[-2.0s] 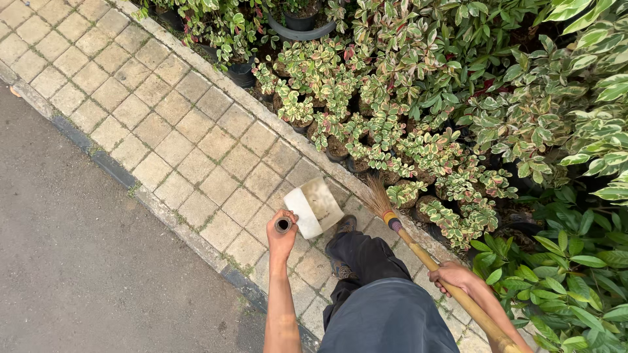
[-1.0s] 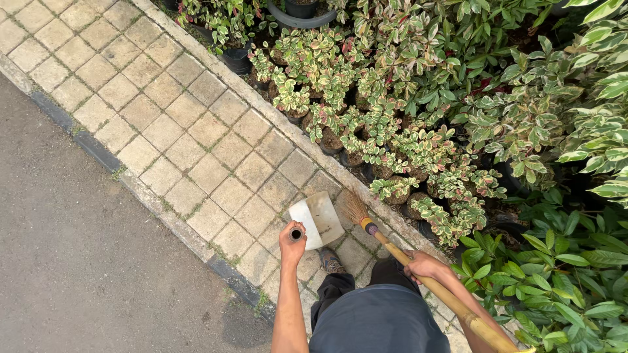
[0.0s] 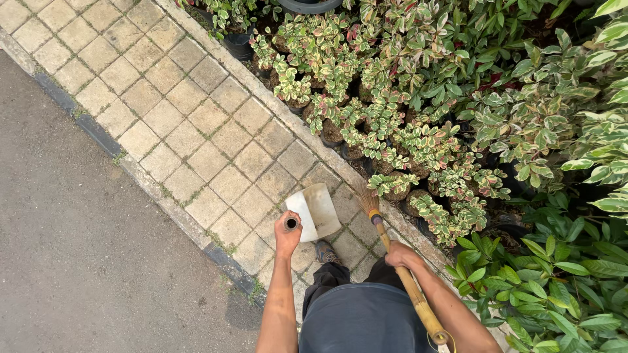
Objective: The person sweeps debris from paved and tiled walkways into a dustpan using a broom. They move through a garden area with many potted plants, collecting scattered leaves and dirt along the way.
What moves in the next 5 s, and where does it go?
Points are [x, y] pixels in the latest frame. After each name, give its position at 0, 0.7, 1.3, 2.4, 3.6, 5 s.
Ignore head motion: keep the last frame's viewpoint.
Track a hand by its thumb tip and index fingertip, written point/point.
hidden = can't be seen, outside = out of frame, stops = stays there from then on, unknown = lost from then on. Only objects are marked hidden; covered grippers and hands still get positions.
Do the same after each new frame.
white long-handled dustpan: [312, 212] [339, 209] [346, 208] [307, 221] [132, 237] outside
bamboo-handled straw broom: [395, 260] [429, 286] [420, 289] [401, 275] [240, 214] [51, 187]
left hand: [299, 225]/[297, 223] [333, 222]/[331, 221] [324, 229]/[323, 225] [317, 252]/[314, 250] [145, 274]/[136, 279] outside
right hand: [390, 258]/[391, 251] [424, 291]/[421, 280] [418, 301]/[413, 274] [398, 283]/[397, 271] [261, 228]/[261, 214] [44, 195]/[57, 193]

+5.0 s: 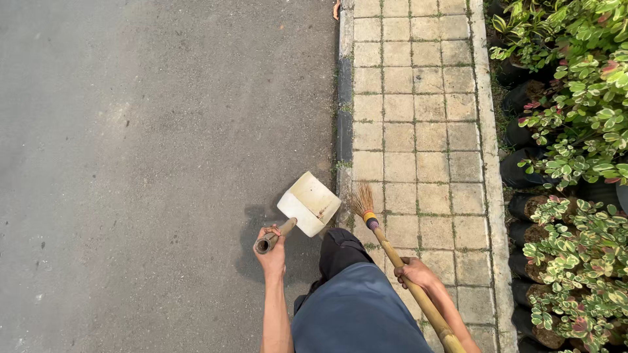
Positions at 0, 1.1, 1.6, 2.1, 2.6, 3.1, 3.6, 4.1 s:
white long-handled dustpan: [308, 204] [291, 20] [300, 3] outside outside outside outside outside
bamboo-handled straw broom: [398, 265] [291, 147] [264, 80] [268, 66] [298, 18] [304, 1] outside outside
left hand: [284, 236]/[279, 236] [280, 22]/[280, 19] outside outside outside outside outside outside
right hand: [394, 272]/[392, 266] [287, 145]/[285, 147] [264, 74]/[263, 79] [262, 61]/[261, 66] [290, 19]/[291, 25] outside/[295, 1] outside outside

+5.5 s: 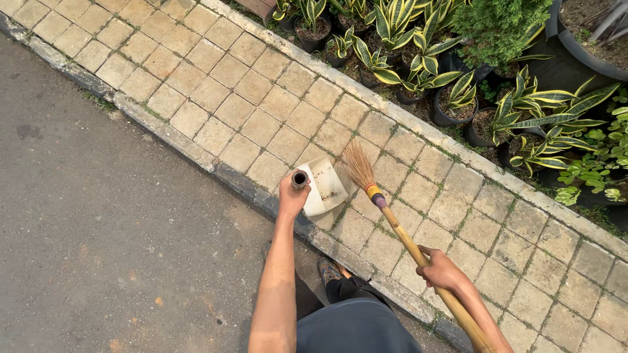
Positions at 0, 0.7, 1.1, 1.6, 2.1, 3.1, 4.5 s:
white long-handled dustpan: [320, 186] [289, 179] [262, 170] [244, 164] [242, 154] [280, 284] [158, 213]
bamboo-handled straw broom: [412, 250] [393, 239] [349, 247] [312, 250] [313, 280] outside [174, 333]
left hand: [307, 186]/[307, 181] [253, 176]/[244, 165] [241, 162]/[241, 157] [229, 151]/[227, 145] [224, 153]/[219, 147] [220, 299]/[222, 294] [133, 213]/[132, 208]
right hand: [420, 272]/[421, 248] [390, 252]/[398, 233] [341, 247]/[343, 235] [305, 253]/[317, 242] [300, 288]/[316, 280] outside [161, 334]/[184, 317]

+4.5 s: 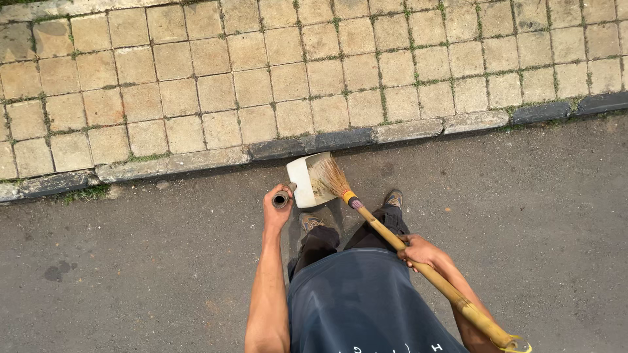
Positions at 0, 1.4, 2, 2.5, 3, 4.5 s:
white long-handled dustpan: [311, 180] [46, 261] outside outside outside outside
bamboo-handled straw broom: [404, 250] [162, 205] [94, 202] outside outside outside
left hand: [291, 200]/[288, 195] [59, 319]/[43, 327] outside outside outside outside
right hand: [400, 257]/[393, 239] [175, 215]/[177, 198] [81, 206]/[96, 201] outside outside outside

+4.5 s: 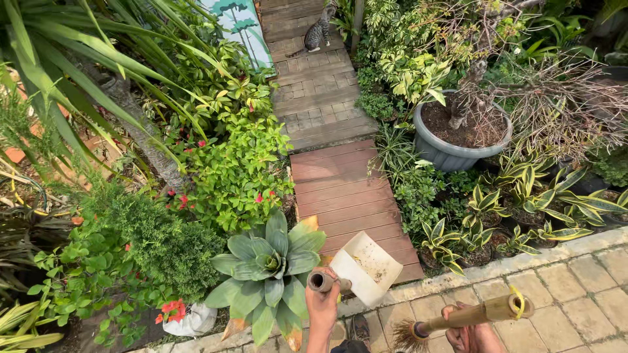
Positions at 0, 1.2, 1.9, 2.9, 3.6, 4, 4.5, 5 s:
white long-handled dustpan: [364, 268] outside outside outside outside outside outside outside
bamboo-handled straw broom: [455, 320] outside outside outside outside outside outside outside
left hand: [339, 279]/[332, 274] [291, 6]/[284, 2] outside outside outside outside outside outside
right hand: [462, 299]/[443, 316] outside outside outside outside outside outside outside

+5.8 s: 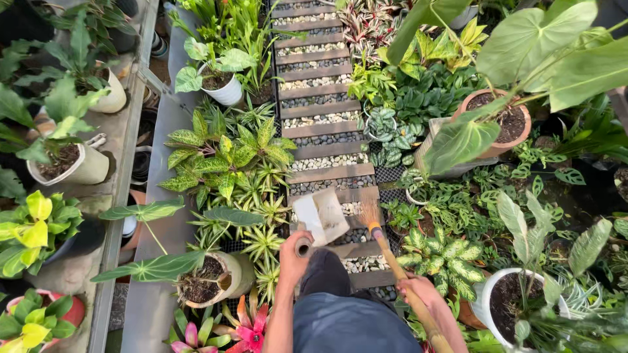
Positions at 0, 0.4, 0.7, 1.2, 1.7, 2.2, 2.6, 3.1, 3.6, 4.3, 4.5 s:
white long-handled dustpan: [320, 218] [302, 115] [291, 68] [293, 17] [293, 15] [284, 13] [275, 13] [269, 16] [267, 19] outside outside
bamboo-handled straw broom: [401, 277] [374, 185] [363, 128] [358, 59] [343, 54] [327, 48] [319, 44] [314, 49] [302, 44] [324, 16] [327, 4]
left hand: [312, 248]/[310, 239] [288, 141]/[285, 134] [280, 81]/[278, 74] [286, 37]/[284, 31] [283, 32]/[280, 25] [271, 28]/[268, 23] [267, 24]/[265, 20] [261, 27]/[258, 24] [261, 29]/[258, 24] [263, 0]/outside outside
right hand: [396, 282]/[394, 275] [369, 191]/[372, 187] [363, 137]/[367, 133] [352, 57]/[353, 58] [341, 56]/[340, 58] [322, 48]/[324, 49] [313, 44]/[318, 47] [311, 51]/[313, 55] [299, 47]/[300, 50] [318, 18]/[322, 21] [320, 6]/[325, 11]

